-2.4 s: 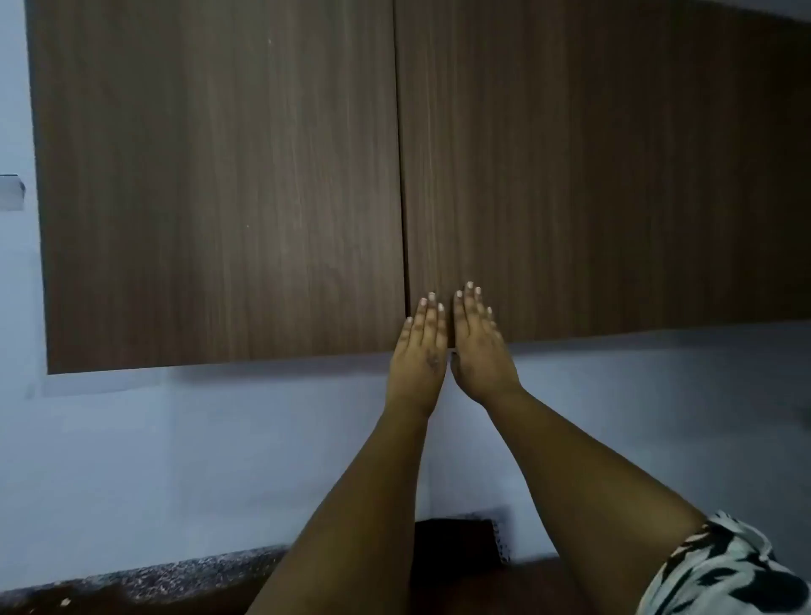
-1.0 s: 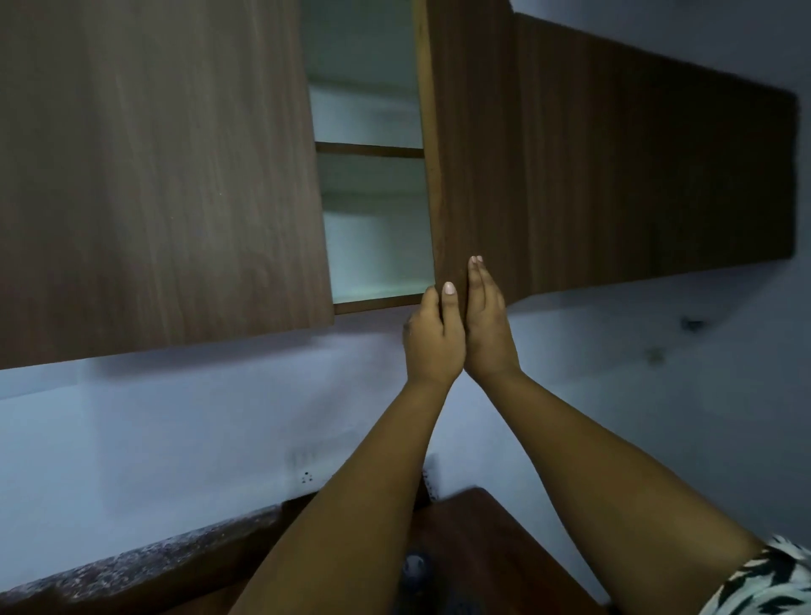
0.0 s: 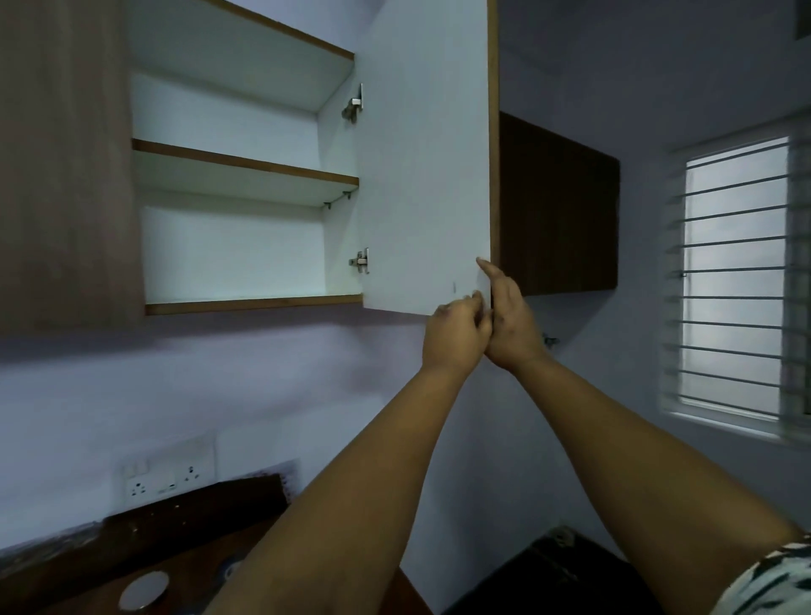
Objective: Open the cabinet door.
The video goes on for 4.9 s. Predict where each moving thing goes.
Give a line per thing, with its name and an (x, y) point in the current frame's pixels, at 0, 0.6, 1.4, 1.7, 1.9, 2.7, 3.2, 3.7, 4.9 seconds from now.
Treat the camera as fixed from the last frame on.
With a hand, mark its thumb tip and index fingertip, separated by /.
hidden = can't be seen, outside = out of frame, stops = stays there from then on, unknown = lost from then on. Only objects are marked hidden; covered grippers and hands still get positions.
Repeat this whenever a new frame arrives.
right wooden cabinet door: (427, 146) (438, 157) (407, 190) stops
left wooden cabinet door: (66, 165) (66, 165) (66, 165) (66, 165) (66, 165) outside outside outside outside
left hand: (484, 306)/(483, 313) (504, 310)/(509, 309) (183, 330)/(162, 276) (47, 336)/(52, 272) (53, 333)/(55, 272) (35, 335)/(49, 277) outside outside unknown
right hand: (473, 305)/(480, 259) (503, 303)/(507, 283) (219, 323)/(221, 282) (132, 316)/(158, 271) (99, 305)/(153, 262) (95, 260)/(124, 267) outside unknown

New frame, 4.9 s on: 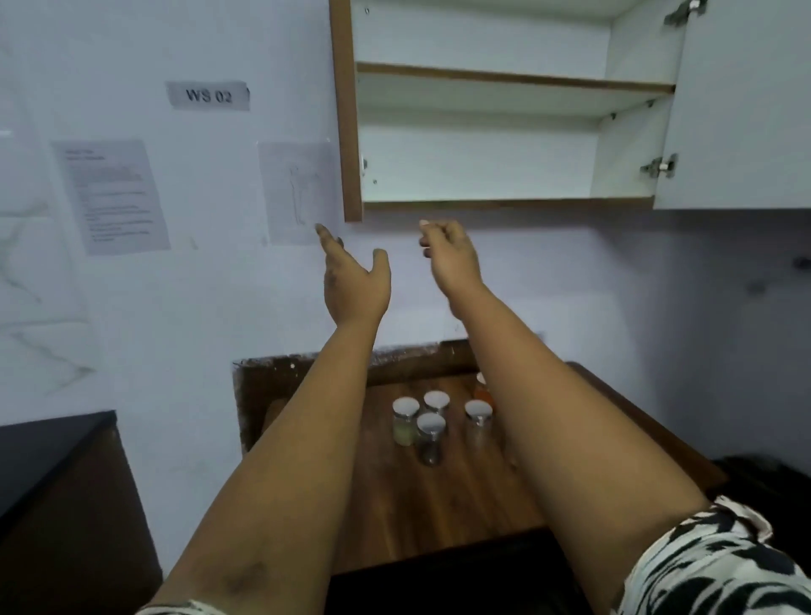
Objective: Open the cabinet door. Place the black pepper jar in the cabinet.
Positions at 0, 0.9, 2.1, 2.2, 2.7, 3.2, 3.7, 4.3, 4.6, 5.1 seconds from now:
black pepper glass jar: (431, 439) (431, 439) (431, 390) (431, 370) (430, 336) (433, 332) (435, 326) (436, 312) (437, 306) (438, 298)
left hand: (377, 247)/(318, 223) (483, 444)/(449, 425) (418, 379)/(415, 390) (438, 368)/(425, 371) (423, 335)/(430, 341) (425, 327)/(435, 333) (437, 324)/(423, 315) (450, 323)/(423, 302) (449, 327)/(424, 296) (445, 322)/(423, 289)
right hand: (424, 223)/(422, 233) (519, 439)/(522, 434) (419, 364)/(429, 367) (425, 334)/(434, 350) (426, 321)/(434, 322) (433, 309)/(433, 323) (439, 304)/(433, 318) (448, 301)/(431, 309) (434, 323)/(438, 295) (435, 315)/(441, 285)

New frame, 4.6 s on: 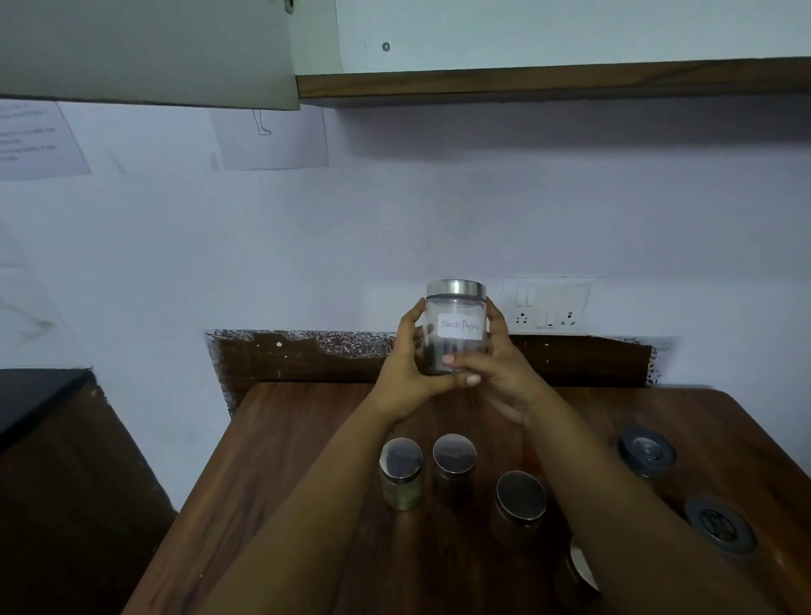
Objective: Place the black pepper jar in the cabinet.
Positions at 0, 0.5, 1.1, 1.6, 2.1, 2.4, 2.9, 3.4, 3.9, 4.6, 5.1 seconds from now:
black pepper glass jar: (456, 327) (459, 312) (455, 156) outside (398, 18) (361, 30) (356, 31) (356, 30) (352, 50) stops
left hand: (469, 383)/(433, 304) (465, 368)/(433, 288) (458, 224)/(415, 134) (437, 41)/outside (397, 109)/(365, 73) (381, 117)/(364, 68) (370, 126)/(362, 73) (371, 132)/(362, 73) (368, 134)/(363, 68) (419, 421)/(390, 393) (478, 534)/(449, 504)
right hand: (442, 365)/(467, 299) (443, 354)/(475, 280) (438, 201)/(503, 105) (404, 18)/outside (374, 59)/outside (342, 62)/(388, 37) (337, 61)/(385, 38) (342, 66)/(384, 45) (372, 52)/(432, 45) (486, 363)/(520, 328) (497, 534)/(514, 470)

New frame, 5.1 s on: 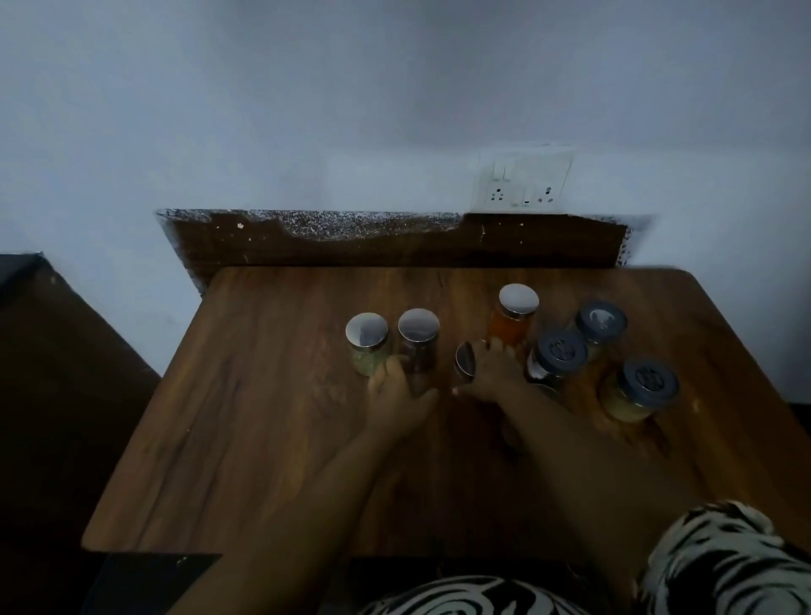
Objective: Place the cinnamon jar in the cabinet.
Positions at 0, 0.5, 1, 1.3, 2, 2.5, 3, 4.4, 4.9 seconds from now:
cinnamon glass jar: (469, 368) (467, 346) (483, 302) (487, 290) (496, 296) (497, 282) (511, 279) outside outside
left hand: (433, 388)/(408, 364) (461, 378)/(441, 342) (480, 323)/(454, 310) (463, 298)/(468, 294) (485, 313)/(460, 289) (501, 336)/(469, 256) (505, 339)/(479, 258) outside outside
right hand: (452, 390)/(473, 338) (460, 296)/(490, 311) (475, 266)/(491, 254) (479, 250)/(495, 265) (488, 243)/(477, 263) (505, 233)/(489, 234) (513, 217)/(488, 225) outside outside

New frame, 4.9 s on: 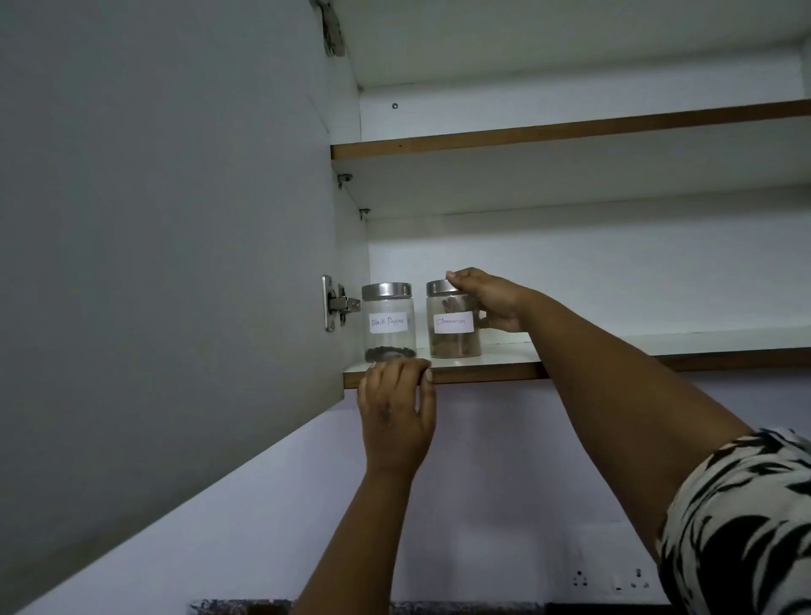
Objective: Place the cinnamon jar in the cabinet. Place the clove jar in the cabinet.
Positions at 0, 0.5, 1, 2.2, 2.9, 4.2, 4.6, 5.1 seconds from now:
left hand: (422, 372)/(425, 368) (428, 366)/(429, 369) (429, 369)/(428, 365) outside outside outside outside outside
right hand: (446, 275)/(446, 285) (443, 277)/(442, 287) (474, 263)/(485, 271) outside outside outside (528, 612)/outside (534, 600)/(519, 599)

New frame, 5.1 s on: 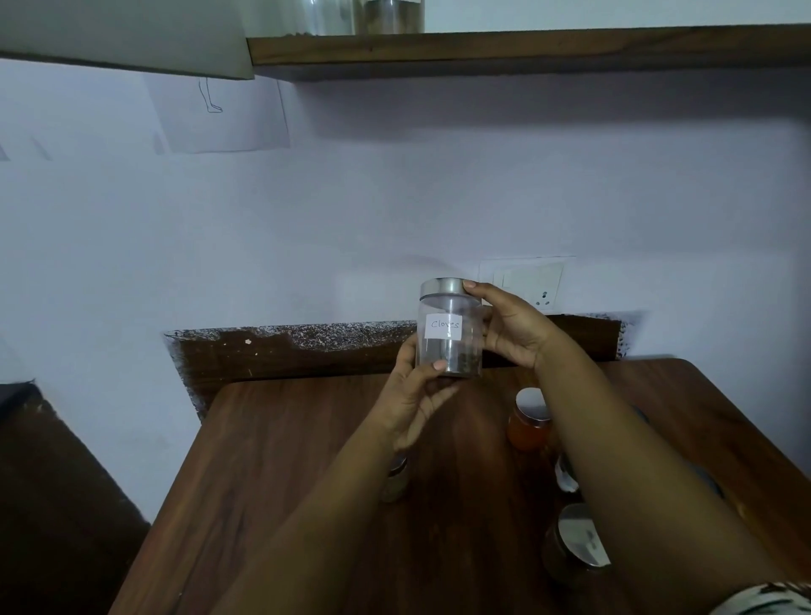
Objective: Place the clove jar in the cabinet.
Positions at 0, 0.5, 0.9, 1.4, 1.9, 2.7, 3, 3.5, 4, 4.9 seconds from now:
cloves glass jar: (450, 327) (497, 230) outside outside outside outside outside outside outside hidden
left hand: (453, 371)/(442, 336) (508, 276)/(475, 239) outside outside (459, 50)/(448, 35) (457, 50)/(442, 40) (456, 52)/(441, 41) (459, 51)/(444, 40) (428, 170)/(412, 133) (363, 479)/(342, 458)
right hand: (460, 288)/(448, 295) (526, 176)/(498, 182) outside outside outside outside outside outside (627, 78)/(633, 54) (408, 481)/(412, 424)

